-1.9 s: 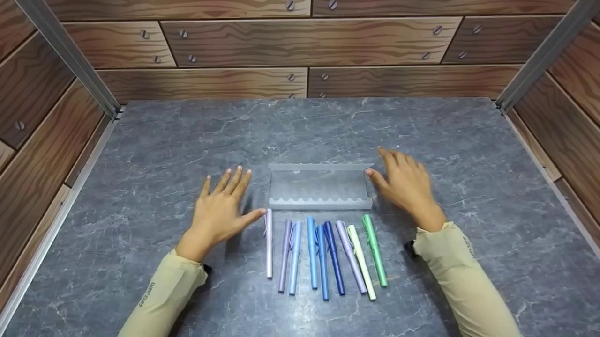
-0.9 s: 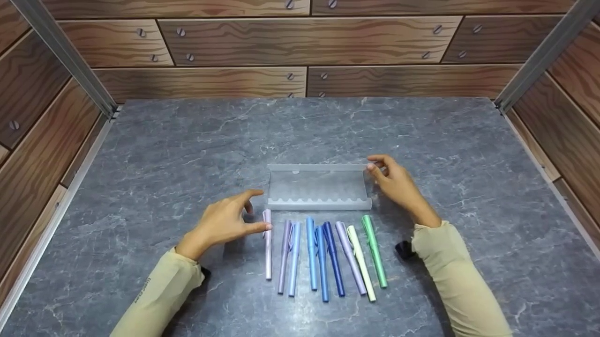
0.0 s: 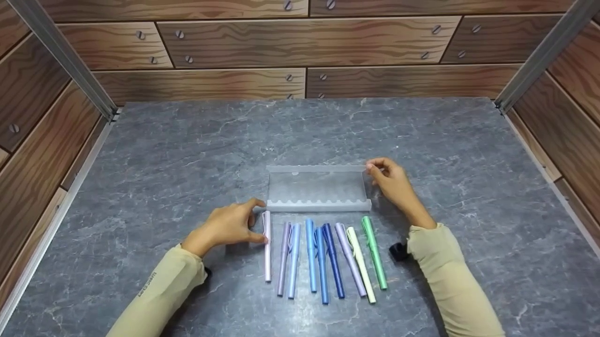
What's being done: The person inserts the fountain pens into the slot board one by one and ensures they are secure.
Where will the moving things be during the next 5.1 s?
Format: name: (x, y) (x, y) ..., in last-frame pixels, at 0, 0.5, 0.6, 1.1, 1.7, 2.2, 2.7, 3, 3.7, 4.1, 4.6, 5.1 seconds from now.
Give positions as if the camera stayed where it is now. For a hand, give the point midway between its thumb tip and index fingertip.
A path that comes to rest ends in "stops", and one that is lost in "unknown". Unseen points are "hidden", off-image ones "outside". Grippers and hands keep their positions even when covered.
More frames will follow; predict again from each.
pale lilac fountain pen: (267, 246) (268, 246) (268, 246) (269, 246) (263, 244) (260, 238) (263, 236) (265, 232) (268, 204) (269, 189) (271, 176) (273, 170)
left hand: (277, 227) (275, 229) (275, 230) (275, 230) (271, 229) (271, 222) (274, 220) (276, 215) (276, 190) (275, 179) (276, 169) (278, 164)

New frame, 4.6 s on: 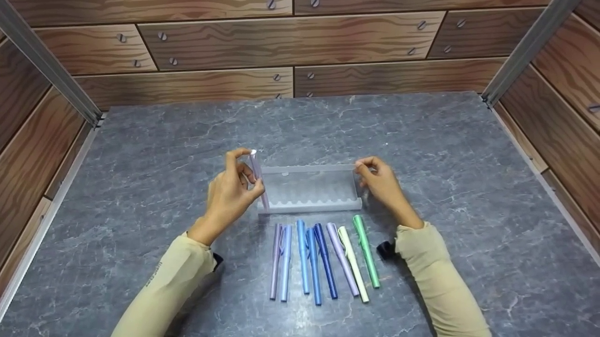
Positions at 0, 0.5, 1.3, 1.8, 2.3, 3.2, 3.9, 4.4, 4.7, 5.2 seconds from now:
left hand: (265, 171) (267, 166) (269, 166) (272, 168) (272, 169) (282, 187) (295, 213) (295, 230) (296, 235) (292, 241)

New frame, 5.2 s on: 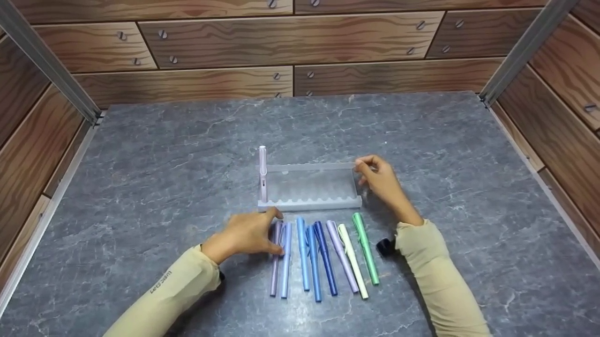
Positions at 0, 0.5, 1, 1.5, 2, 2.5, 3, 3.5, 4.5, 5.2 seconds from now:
dark purple fountain pen: (276, 259) (275, 259) (272, 258) (271, 252) (272, 233) (273, 214) (274, 193) (270, 181) (272, 178) (274, 177)
left hand: (292, 238) (292, 240) (289, 239) (287, 233) (287, 217) (285, 202) (283, 186) (278, 175) (280, 172) (283, 173)

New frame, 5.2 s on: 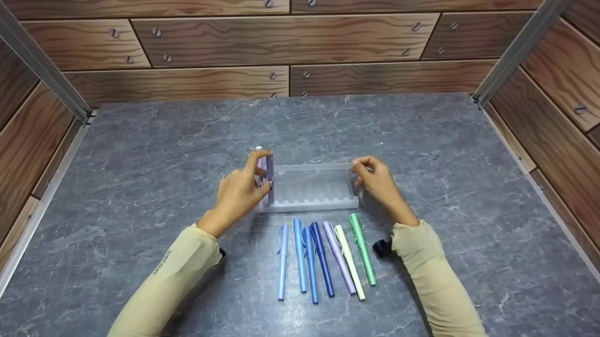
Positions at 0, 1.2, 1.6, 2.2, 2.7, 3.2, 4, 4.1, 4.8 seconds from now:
left hand: (280, 174) (283, 168) (279, 172) (287, 197) (293, 221) (293, 232) (292, 242) stops

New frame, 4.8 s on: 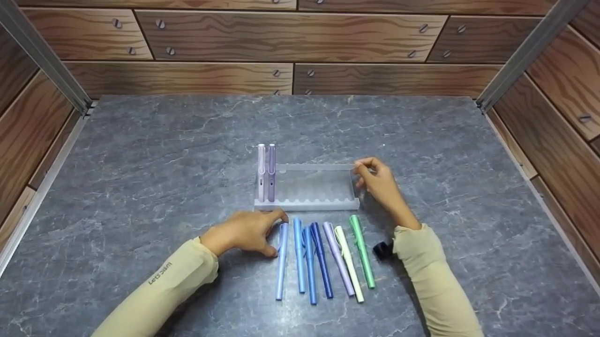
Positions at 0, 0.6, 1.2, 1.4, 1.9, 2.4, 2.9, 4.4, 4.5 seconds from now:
periwinkle blue fountain pen: (281, 261) (281, 260) (273, 248) (275, 245) (279, 239) (281, 222) (282, 206) (283, 175) (282, 175)
left hand: (292, 241) (291, 240) (289, 231) (290, 228) (292, 221) (295, 206) (293, 192) (289, 168) (289, 167)

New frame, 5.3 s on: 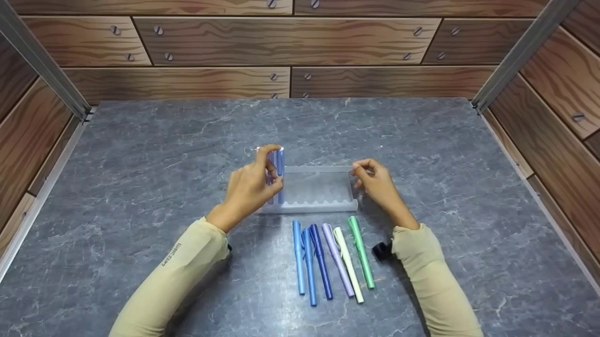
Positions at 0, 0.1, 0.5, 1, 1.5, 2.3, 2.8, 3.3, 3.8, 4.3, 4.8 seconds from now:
left hand: (288, 168) (289, 169) (290, 171) (291, 171) (291, 169) (294, 175) (300, 188) (309, 201) (312, 212) (314, 223) (315, 231)

